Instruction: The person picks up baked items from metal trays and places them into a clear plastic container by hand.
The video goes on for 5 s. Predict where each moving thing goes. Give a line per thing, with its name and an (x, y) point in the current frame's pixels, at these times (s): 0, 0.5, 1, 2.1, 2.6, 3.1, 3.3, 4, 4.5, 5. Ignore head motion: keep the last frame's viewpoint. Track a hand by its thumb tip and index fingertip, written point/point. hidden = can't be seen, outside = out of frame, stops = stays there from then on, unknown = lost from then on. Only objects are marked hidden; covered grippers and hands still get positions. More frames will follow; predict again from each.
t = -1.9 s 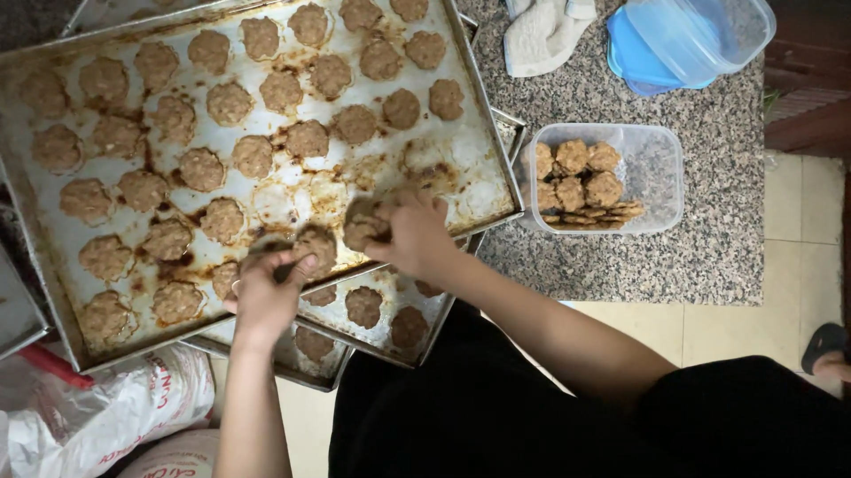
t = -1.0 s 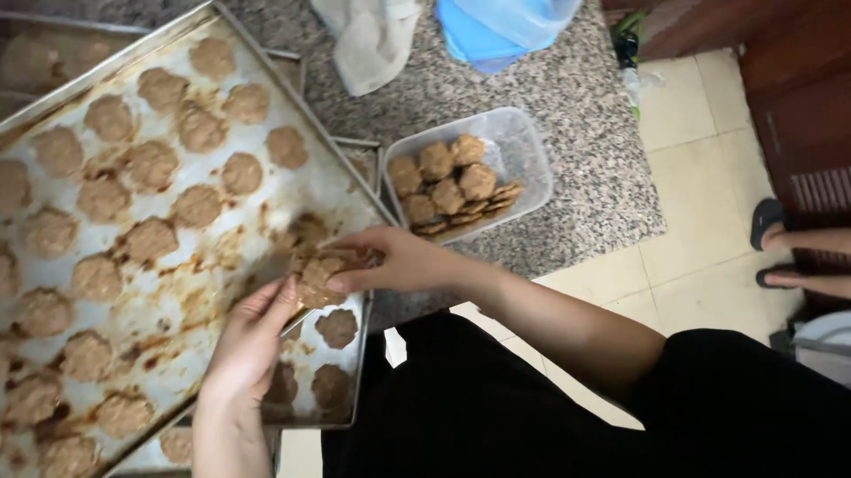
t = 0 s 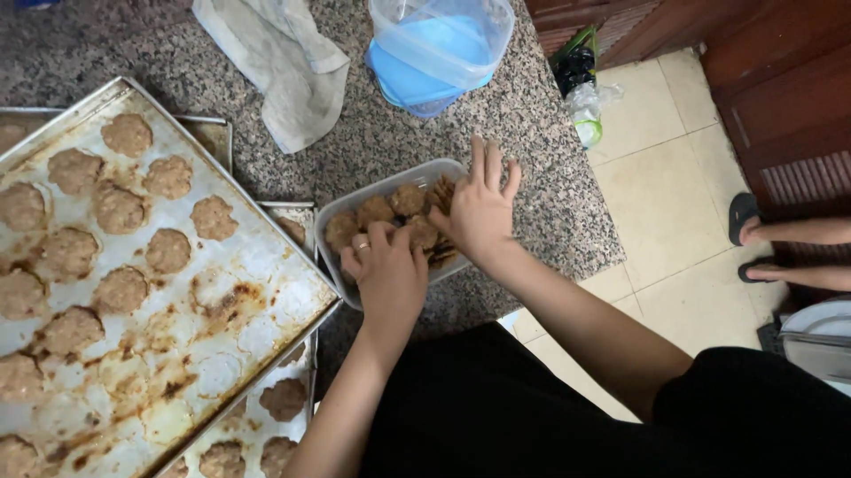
small stack of brown cookies: (443, 197) (435, 197) (435, 183) stops
left hand: (416, 250)/(410, 234) (411, 226)/(409, 205) (415, 225)/(406, 200) (450, 220)/(431, 211) (461, 236)/(447, 218) (411, 228)/(411, 200) (328, 268)/(321, 213) (162, 425)/(127, 383) (233, 391)/(217, 360) (375, 282)/(379, 276)
right hand: (435, 212)/(469, 180) (427, 211)/(467, 178) (427, 195)/(460, 170) (464, 210)/(468, 198) (460, 227)/(481, 213) (457, 221)/(463, 199) (462, 227)/(462, 205) (455, 229)/(464, 222) (449, 240)/(446, 226) (452, 233)/(455, 219)

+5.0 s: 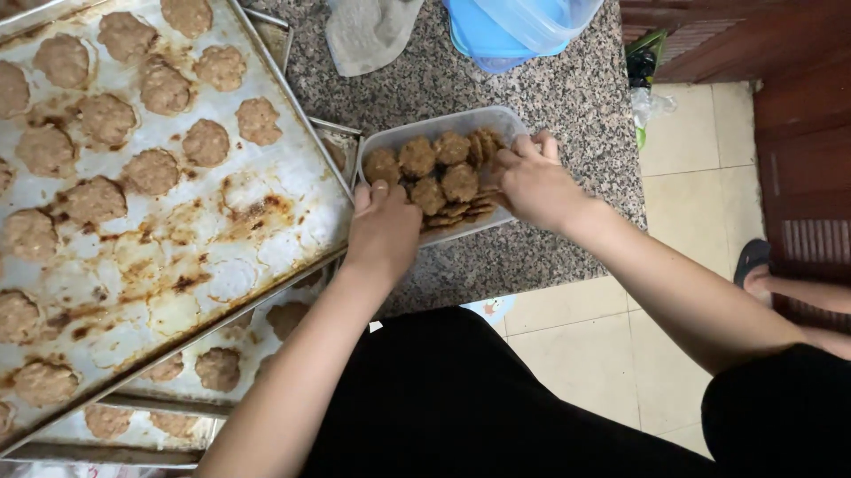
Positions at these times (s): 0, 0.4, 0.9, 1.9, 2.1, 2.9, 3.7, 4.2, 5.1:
left hand: (404, 229)/(408, 225) (402, 223)/(397, 225) (452, 272)/(404, 242) (412, 234)/(413, 231) (416, 238)/(426, 224) (448, 223)/(439, 209) (451, 219)/(438, 205) (442, 215)/(430, 210) (441, 221)/(426, 211)
right hand: (491, 202)/(497, 189) (460, 221)/(469, 203) (460, 216)/(480, 200) (428, 226)/(439, 211) (469, 207)/(479, 198) (499, 183)/(500, 176) (495, 205)/(502, 192) (501, 211)/(501, 202) (471, 215)/(478, 205)

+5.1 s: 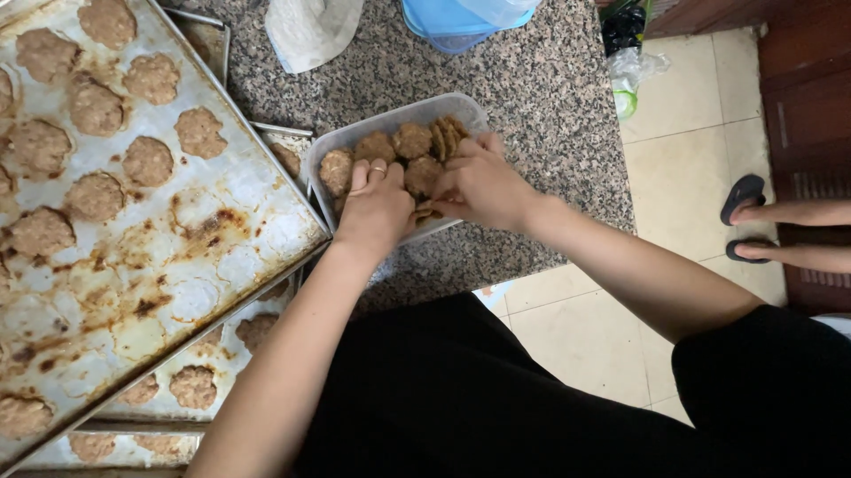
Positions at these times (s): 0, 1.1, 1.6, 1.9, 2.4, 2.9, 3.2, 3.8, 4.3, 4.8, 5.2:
round brown cookie: (199, 131) (199, 131) (199, 131) (199, 131) (199, 131) (199, 131) (199, 131) (199, 131) (199, 131) (199, 131) (219, 148)
left hand: (409, 217)/(393, 207) (404, 218)/(396, 210) (414, 225)/(407, 212) (412, 224)/(413, 217) (429, 216)/(419, 211) (422, 216)/(406, 210) (415, 218)/(395, 208) (429, 221)/(420, 213) (259, 259)/(259, 239) (116, 296)/(105, 288) (94, 222)/(54, 195)
right hand: (434, 211)/(441, 200) (449, 208)/(458, 196) (429, 225)/(438, 210) (471, 169)/(472, 172) (462, 167)/(463, 165) (465, 167)/(471, 165) (456, 199)/(468, 181) (456, 197)/(460, 185) (462, 196)/(469, 192) (260, 155)/(258, 131) (235, 170)/(246, 117)

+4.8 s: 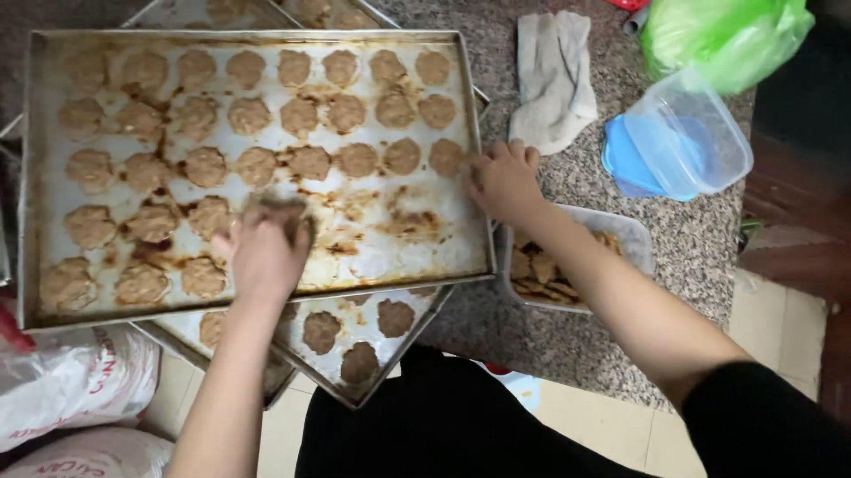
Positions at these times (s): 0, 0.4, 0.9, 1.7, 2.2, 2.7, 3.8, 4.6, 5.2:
round brown cookie: (447, 157) (442, 163) (401, 146) (428, 195) (641, 257) (642, 249) (620, 256) (614, 257) hidden
round brown cookie: (402, 155) (402, 155) (394, 148) (428, 196) (642, 257) (644, 248) (622, 256) (615, 257) hidden
round brown cookie: (310, 162) (310, 162) (309, 161) (360, 215) (598, 240) (636, 247) hidden hidden hidden
left hand: (310, 230)/(300, 221) (313, 173)/(298, 144) (318, 175)/(305, 163) (347, 238)/(329, 234) (592, 258)/(574, 239) (593, 257)/(593, 251) (595, 257)/(586, 250) (588, 269)/(581, 258) (567, 237)/(575, 226)
right hand: (467, 179)/(470, 163) (434, 182)/(456, 152) (398, 154)/(413, 125) (414, 212)/(442, 190) (625, 272)/(642, 273) (621, 258)/(638, 268) (613, 272)/(621, 264) (609, 265)/(616, 256) (596, 268)/(597, 261)

